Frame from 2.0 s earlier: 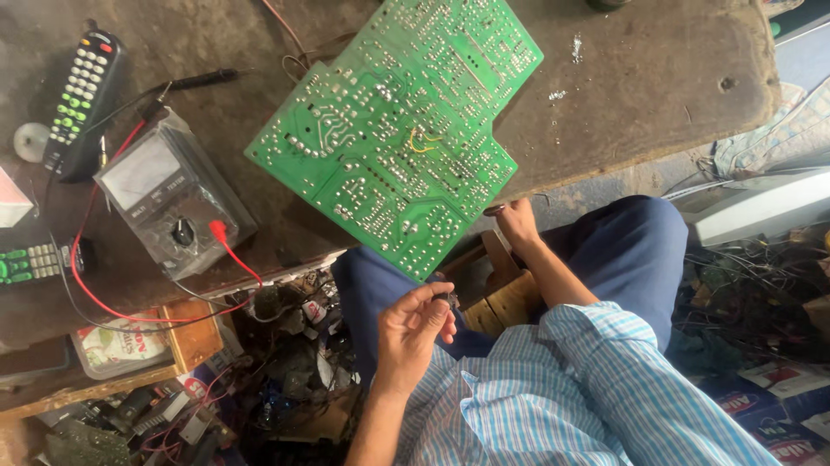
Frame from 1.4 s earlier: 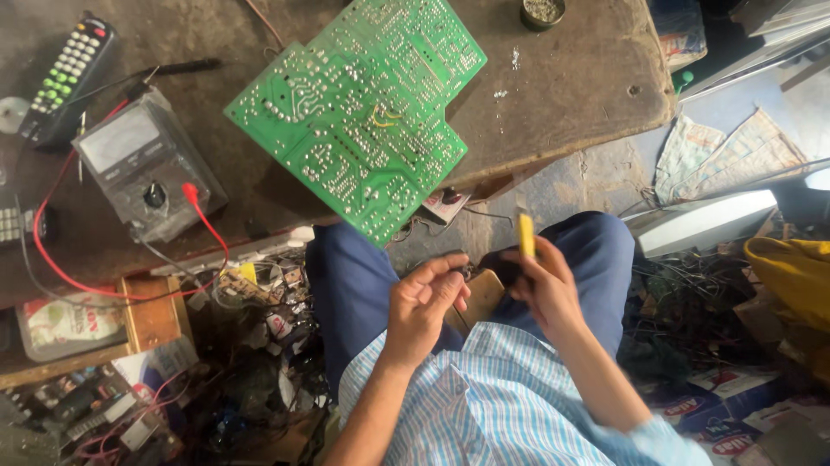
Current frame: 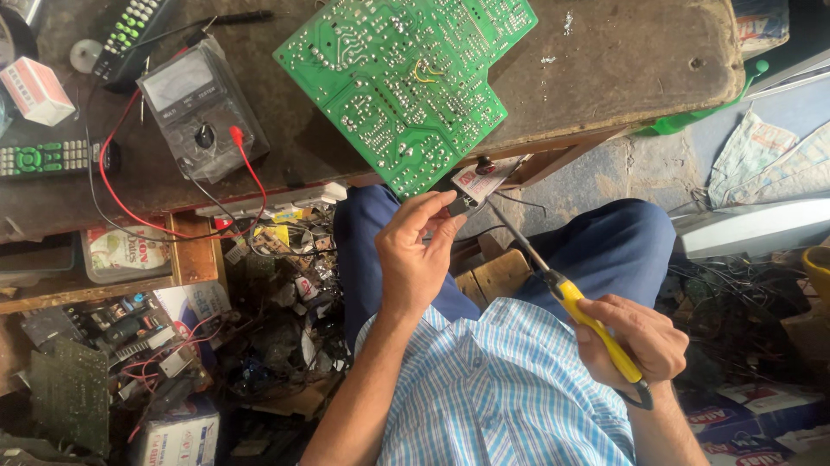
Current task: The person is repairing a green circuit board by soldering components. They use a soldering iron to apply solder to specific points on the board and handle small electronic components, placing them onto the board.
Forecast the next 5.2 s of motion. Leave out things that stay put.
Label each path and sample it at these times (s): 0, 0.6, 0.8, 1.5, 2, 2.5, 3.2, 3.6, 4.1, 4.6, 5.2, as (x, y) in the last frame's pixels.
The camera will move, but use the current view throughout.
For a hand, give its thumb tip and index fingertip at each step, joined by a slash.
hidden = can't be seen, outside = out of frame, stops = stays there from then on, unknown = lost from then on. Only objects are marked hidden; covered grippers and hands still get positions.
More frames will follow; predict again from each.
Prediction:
yellow-handled soldering iron: (569, 298) (558, 295) (556, 293) (552, 299) (558, 284) (553, 302) (558, 296) (564, 294) (552, 309) stops
left hand: (459, 216)/(453, 191) (458, 218)/(453, 193) (458, 218)/(453, 193) (459, 218)/(449, 192) (458, 219)/(451, 195) (455, 218)/(448, 193) (456, 217)/(449, 192) (448, 211)/(443, 189) (444, 207)/(448, 212) stops
right hand: (586, 311)/(591, 297) (572, 311)/(575, 296) (567, 307)/(572, 295) (564, 313)/(566, 300) (567, 304)/(566, 289) (564, 318)/(564, 304) (567, 312)/(568, 300) (574, 313)/(576, 299) (564, 326)/(565, 313) stops

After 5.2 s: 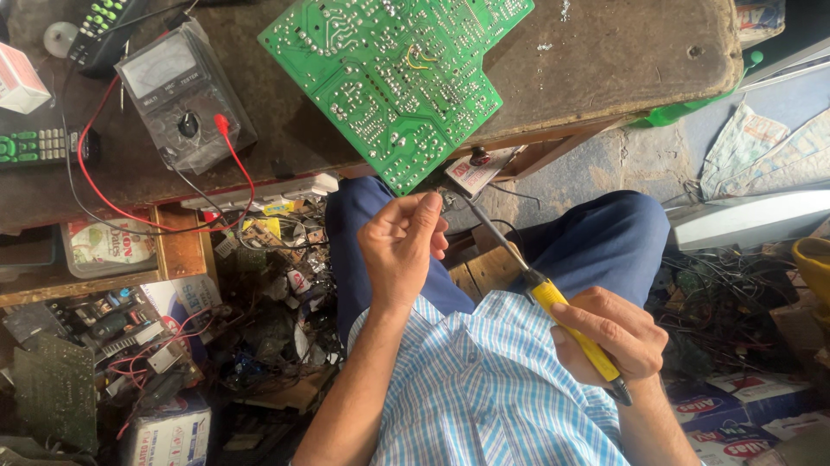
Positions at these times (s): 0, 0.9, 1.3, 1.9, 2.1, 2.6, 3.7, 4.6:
yellow-handled soldering iron: (546, 296) (542, 300) (539, 300) (601, 269) (694, 245) (719, 188) hidden hidden
small black electronic component: (445, 197) (451, 202) (451, 201) (454, 203) (457, 204) (417, 233) (290, 219) (490, 221)
left hand: (433, 200)/(440, 204) (442, 206)/(447, 207) (442, 206)/(446, 209) (446, 210)/(448, 201) (454, 217)/(451, 195) (424, 244)/(418, 224) (303, 227)/(292, 201) (435, 248)/(411, 192)
right hand: (558, 313)/(560, 301) (555, 316)/(554, 305) (554, 318)/(549, 306) (605, 292)/(614, 282) (682, 287)/(709, 265) (717, 234)/(727, 207) (435, 147)/(437, 141) (511, 228)/(503, 212)

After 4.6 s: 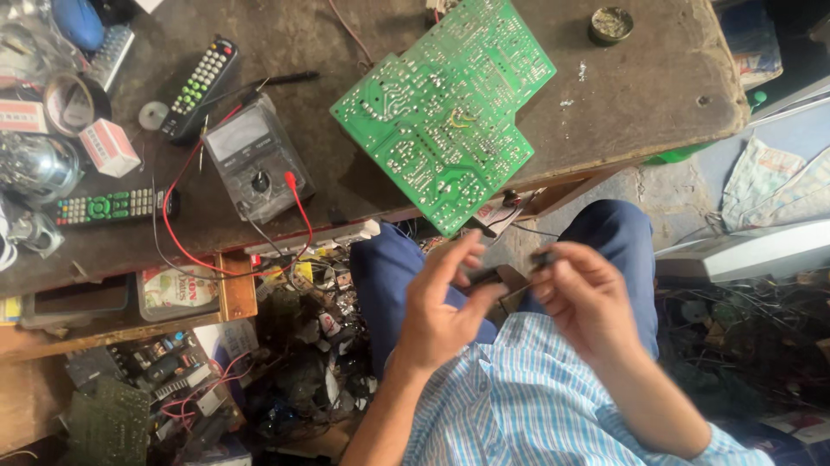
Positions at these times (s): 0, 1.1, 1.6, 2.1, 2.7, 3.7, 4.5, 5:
green circuit board: (445, 111) (446, 95) (454, 96) (452, 111) (423, 12) (384, 11) (413, 8) (417, 6)
small black electronic component: (542, 260) (594, 258) (593, 250) (572, 247) (555, 246) (464, 98) (374, 24) (345, 27)
left hand: (501, 287)/(479, 236) (483, 205)/(481, 179) (497, 201)/(496, 174) (480, 226)/(480, 203) (371, 10)/(370, 7) (275, 8)/(298, 22) (283, 22)/(299, 24) (283, 31)/(295, 28)
right hand: (564, 267)/(554, 252) (613, 265)/(605, 249) (610, 257)/(603, 242) (585, 254)/(578, 237) (567, 254)/(561, 237) (485, 106)/(483, 75) (391, 35)/(388, 12) (355, 40)/(358, 21)

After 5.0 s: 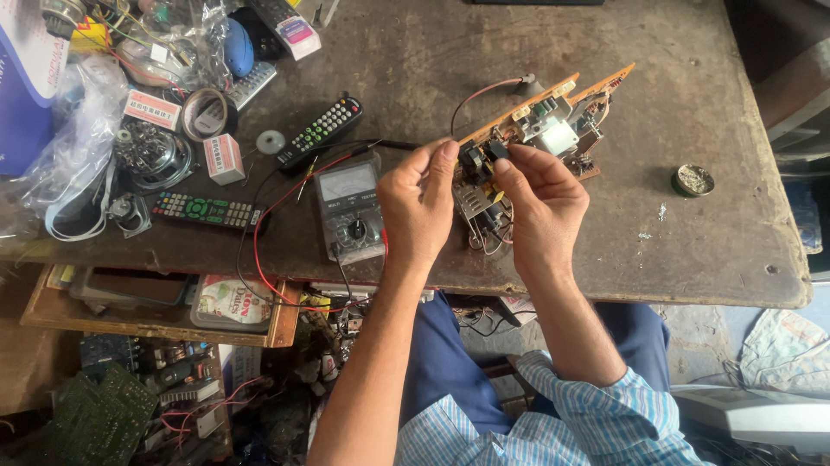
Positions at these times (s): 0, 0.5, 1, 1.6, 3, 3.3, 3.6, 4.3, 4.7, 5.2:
green circuit board: (534, 133) (532, 136) (534, 135) (538, 138) (601, 232) (607, 250) (565, 232) (544, 215) (550, 219) (552, 217)
left hand: (452, 145)/(455, 141) (451, 146)/(454, 142) (452, 148)/(456, 143) (456, 152)/(459, 147) (615, 359)/(611, 330) (622, 376)/(624, 355) (564, 344)/(566, 325) (522, 300)/(519, 285) (528, 305)/(521, 283) (527, 304)/(525, 283)
right hand: (504, 165)/(509, 149) (498, 164)/(505, 150) (497, 165)/(505, 149) (505, 166)/(510, 149) (653, 337)/(632, 308) (645, 348)/(624, 330) (582, 324)/(566, 313) (555, 302)/(546, 289) (564, 328)/(553, 295) (569, 334)/(563, 299)

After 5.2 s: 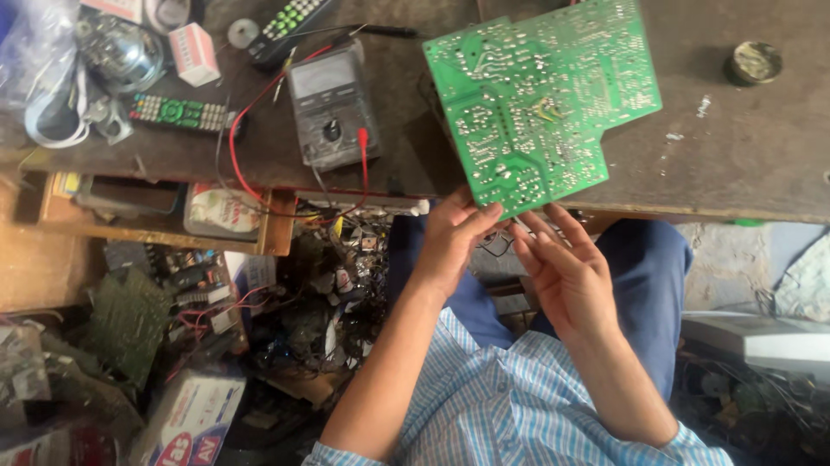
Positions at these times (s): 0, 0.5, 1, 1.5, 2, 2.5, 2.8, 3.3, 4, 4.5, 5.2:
green circuit board: (534, 104) (530, 106) (537, 100) (533, 103) (524, 112) (518, 113) stops
yellow-handled soldering iron: hidden hidden hidden (567, 237) (726, 322) (794, 326) outside outside (765, 230) (747, 229) (729, 227)
left hand: (496, 204)/(502, 184) (482, 199)/(496, 184) (486, 194)/(502, 178) (485, 197)/(501, 182) (471, 201)/(488, 184) stops
right hand: (544, 239)/(546, 203) (590, 272)/(595, 254) (540, 210)/(590, 189) (567, 234)/(552, 237) (723, 364)/(735, 322) (796, 400)/(797, 341) (819, 362)/outside outside (807, 243)/(796, 234) (791, 244)/(778, 236) (772, 241)/(763, 233)

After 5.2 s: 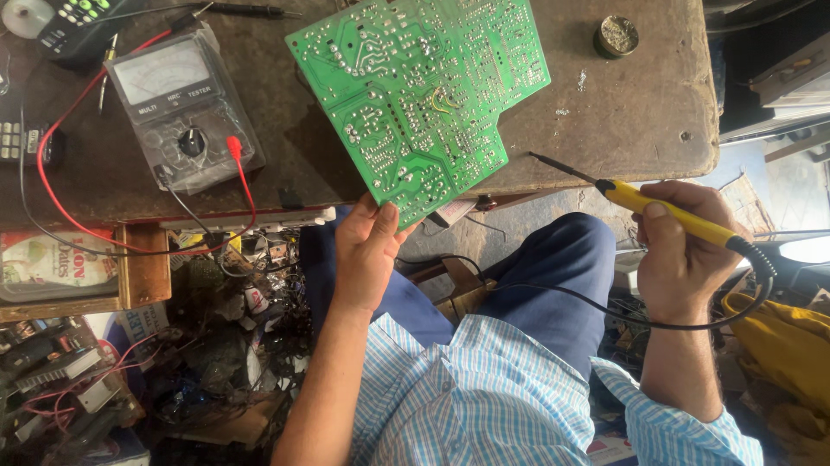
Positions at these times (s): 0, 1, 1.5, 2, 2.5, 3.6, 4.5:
yellow-handled soldering iron: (626, 195) (641, 171) (654, 194) (563, 256) (556, 250) (553, 244) (685, 85)
right hand: (662, 204)/(654, 197) (670, 183)/(664, 176) (688, 213)/(678, 205) (600, 268)/(586, 254) (590, 262)/(579, 247) (589, 251)/(573, 240) (715, 91)/(708, 86)

